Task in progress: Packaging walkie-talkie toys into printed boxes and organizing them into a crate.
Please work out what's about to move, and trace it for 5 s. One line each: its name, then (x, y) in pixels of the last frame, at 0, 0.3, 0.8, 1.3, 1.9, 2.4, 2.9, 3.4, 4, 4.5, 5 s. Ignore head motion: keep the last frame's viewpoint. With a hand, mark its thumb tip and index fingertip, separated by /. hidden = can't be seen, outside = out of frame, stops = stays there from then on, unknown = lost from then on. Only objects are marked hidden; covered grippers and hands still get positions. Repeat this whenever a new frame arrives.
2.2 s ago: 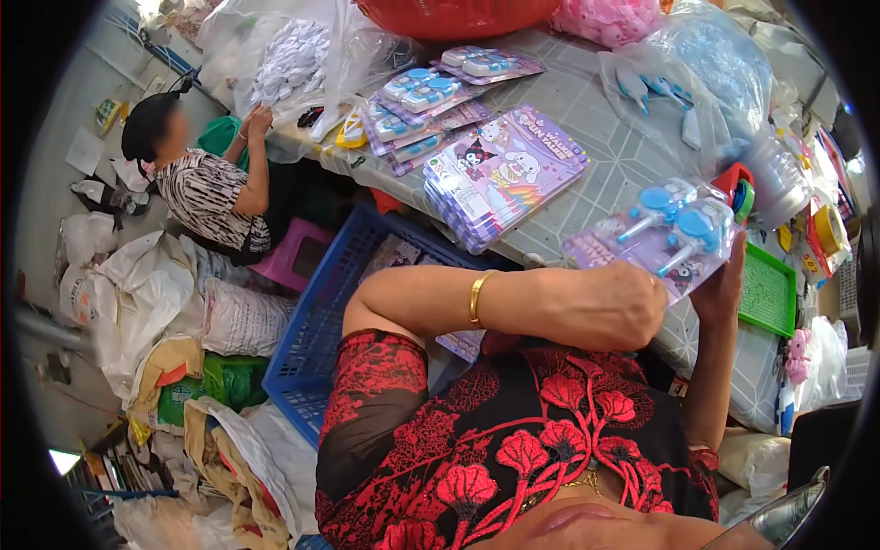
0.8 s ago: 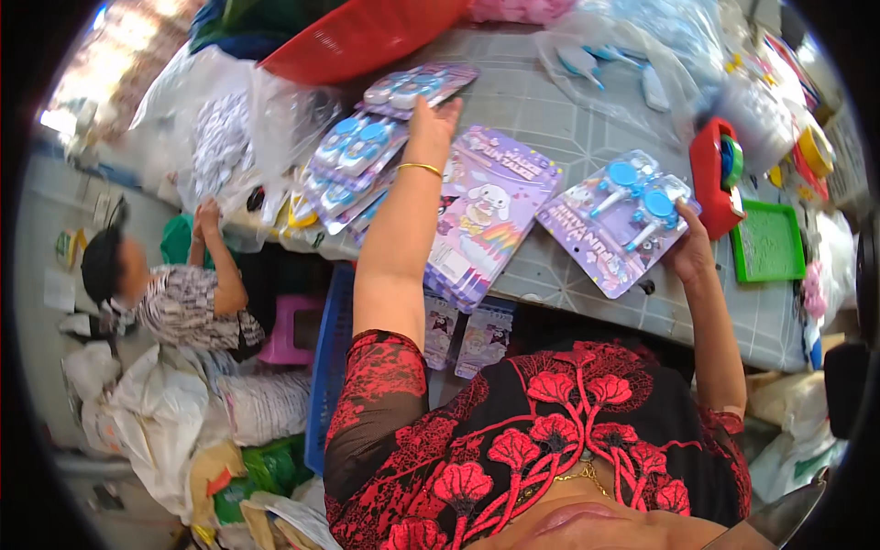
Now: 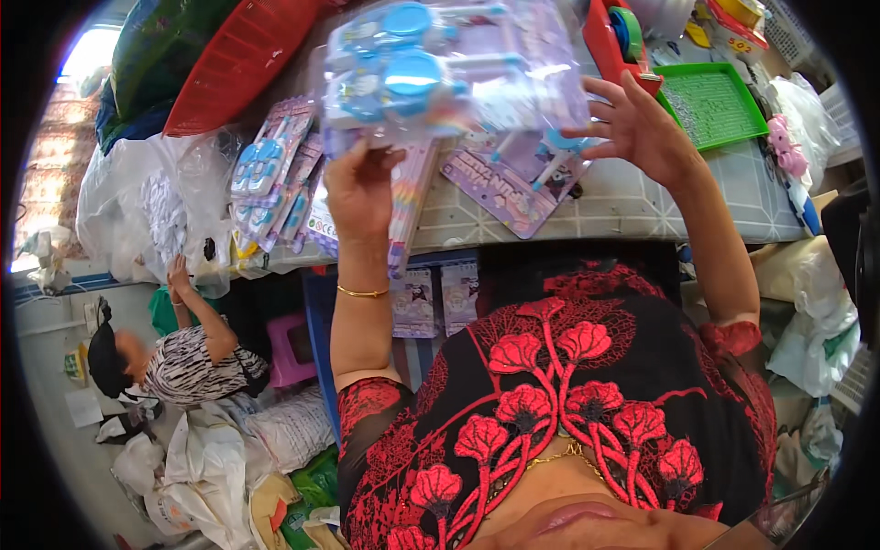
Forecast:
purple walkie-talkie blister pack: (520, 170) (520, 170) (520, 170) (520, 170) hidden hidden hidden (518, 213) (499, 191) (528, 249) (452, 366)
purple walkie-talkie blister pack: (447, 69) (551, 72) (535, 132) (506, 144) (481, 178) (499, 154) (499, 163) (499, 143) (509, 114) (517, 152) (434, 259)
left hand: (351, 147)/(358, 124) (455, 140)/(455, 122) (413, 133)/(467, 121) (438, 172)/(443, 157) (451, 227)/(439, 225) (469, 198)/(454, 193) (434, 216)/(440, 210) (465, 177)/(458, 167) (418, 169)/(465, 134) (448, 187)/(475, 160) (396, 316)/(409, 281)
right hand: (624, 79)/(580, 89) (650, 80)/(635, 71) (618, 84)/(593, 62) (541, 71)/(527, 50) (509, 112)/(514, 80) (532, 98)/(546, 67) (525, 89)/(536, 66) (525, 80)/(536, 61) (534, 65)/(543, 68) (547, 70)/(558, 53) (474, 121)/(467, 108)

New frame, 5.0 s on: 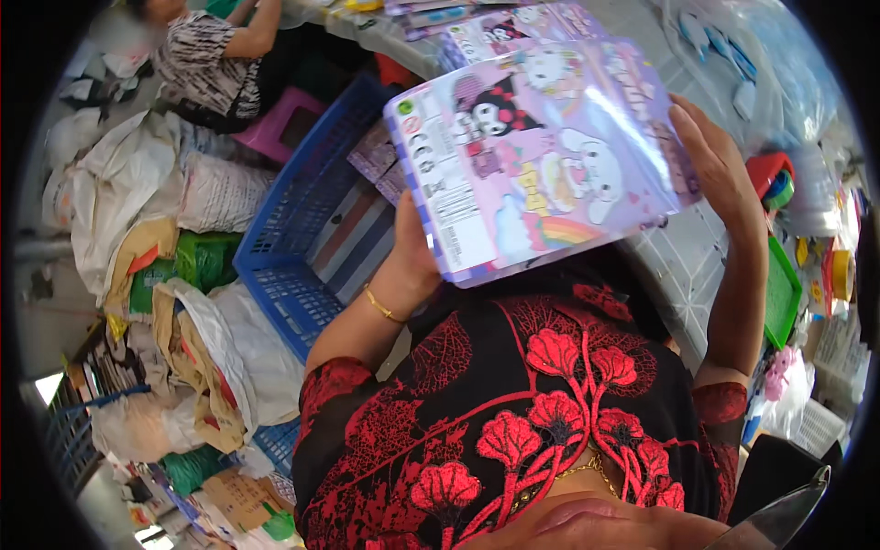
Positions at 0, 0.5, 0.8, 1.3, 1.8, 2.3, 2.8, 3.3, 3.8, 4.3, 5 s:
purple walkie-talkie blister pack: (550, 257) (420, 228) (403, 214) hidden hidden hidden hidden hidden hidden hidden hidden
purple walkie-talkie blister pack: (543, 154) (393, 228) (294, 178) (345, 161) (357, 141) (399, 152) stops
left hand: (432, 168)/(477, 151) (318, 269)/(328, 242) (321, 249)/(334, 226) (363, 214)/(375, 199) (365, 195)/(374, 184) (340, 198)/(360, 193) (367, 178)/(358, 188) (425, 151)/(415, 150) (372, 3)/(371, 1) outside outside
right hand: (682, 112)/(670, 100) (475, 76)/(469, 55) (444, 36)/(445, 28) (406, 28)/(395, 4) (417, 23)/outside (420, 37)/(386, 9) (404, 26)/(372, 6) (414, 39)/(412, 20) outside outside unknown

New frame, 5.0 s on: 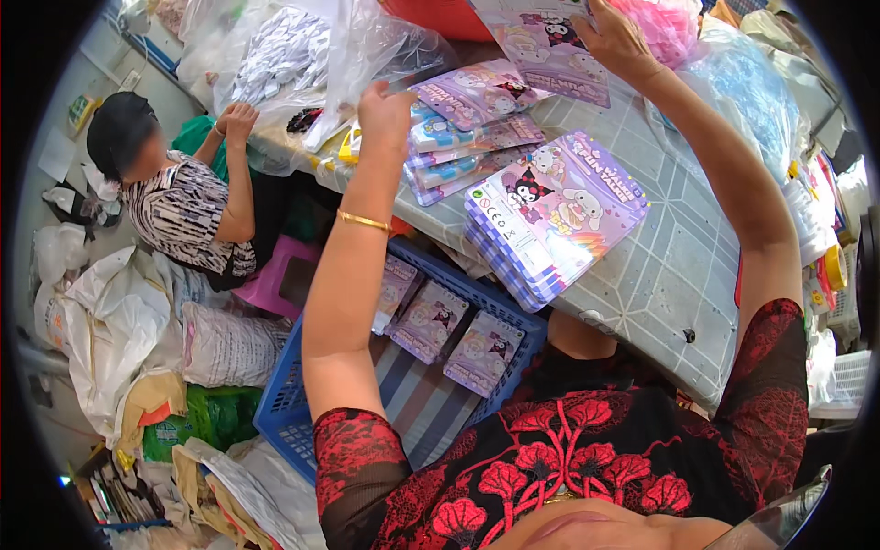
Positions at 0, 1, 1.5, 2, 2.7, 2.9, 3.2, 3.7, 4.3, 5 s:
purple walkie-talkie blister pack: (547, 41) (692, 259) (712, 268) (712, 268) (665, 237) (680, 238) (749, 254) (758, 279) (731, 350) (679, 278)
purple walkie-talkie blister pack: (474, 94) (491, 48) (602, 178) (645, 271) (595, 312) (587, 317) (585, 316) (616, 299) (641, 301) (642, 348)
left hand: (407, 96)/(385, 84) (474, 38)/(468, 37) (598, 125)/(600, 133) (616, 386)/(633, 288) (545, 296)/(569, 289) (542, 296)/(567, 294) (553, 287)/(575, 292) (603, 275)/(622, 271) (636, 275)/(653, 284) (633, 284)/(649, 284)
right hand: (576, 17)/outside (727, 216)/(722, 211) (728, 153)/(701, 128) (704, 280)/(680, 272) (690, 237)/(688, 228) (711, 225)/(708, 212) (779, 226)/(771, 211) (786, 253)/(785, 238) (751, 290)/(744, 282) (730, 240)/(719, 226)

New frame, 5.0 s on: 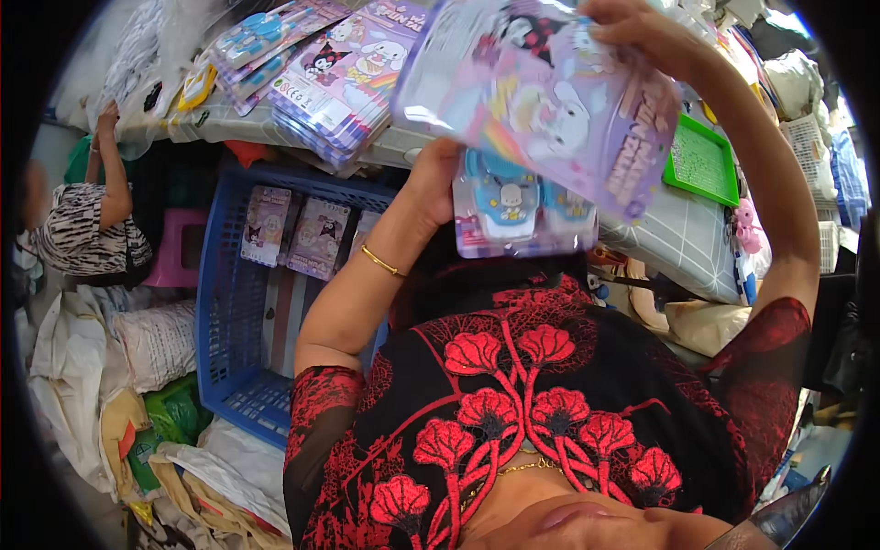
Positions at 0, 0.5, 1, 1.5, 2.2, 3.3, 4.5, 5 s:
purple walkie-talkie blister pack: (539, 99) (529, 121) (487, 140) (423, 182) (262, 296) (336, 261) (331, 252) (325, 243)
purple walkie-talkie blister pack: (523, 199) (485, 210) (409, 187) (353, 239) hidden hidden hidden hidden
left hand: (465, 113)/(502, 117) (464, 110)/(501, 108) (395, 121)/(441, 110) (283, 189)/(385, 154) unknown
right hand: (595, 41)/(580, 34) (593, 94)/(581, 89) (550, 72)/(553, 4) (422, 58)/(427, 27) (273, 222)/(304, 180) (246, 108)/(196, 96) unknown

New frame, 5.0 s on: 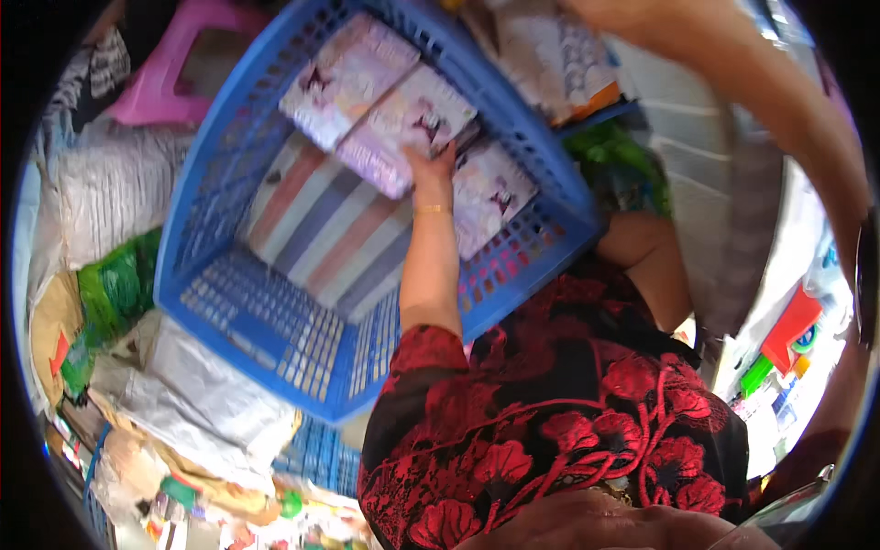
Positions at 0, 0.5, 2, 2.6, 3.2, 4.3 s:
purple walkie-talkie blister pack: (407, 131) (442, 154) stops
left hand: (400, 138)/(421, 125) (439, 136)/(447, 135) outside outside unknown

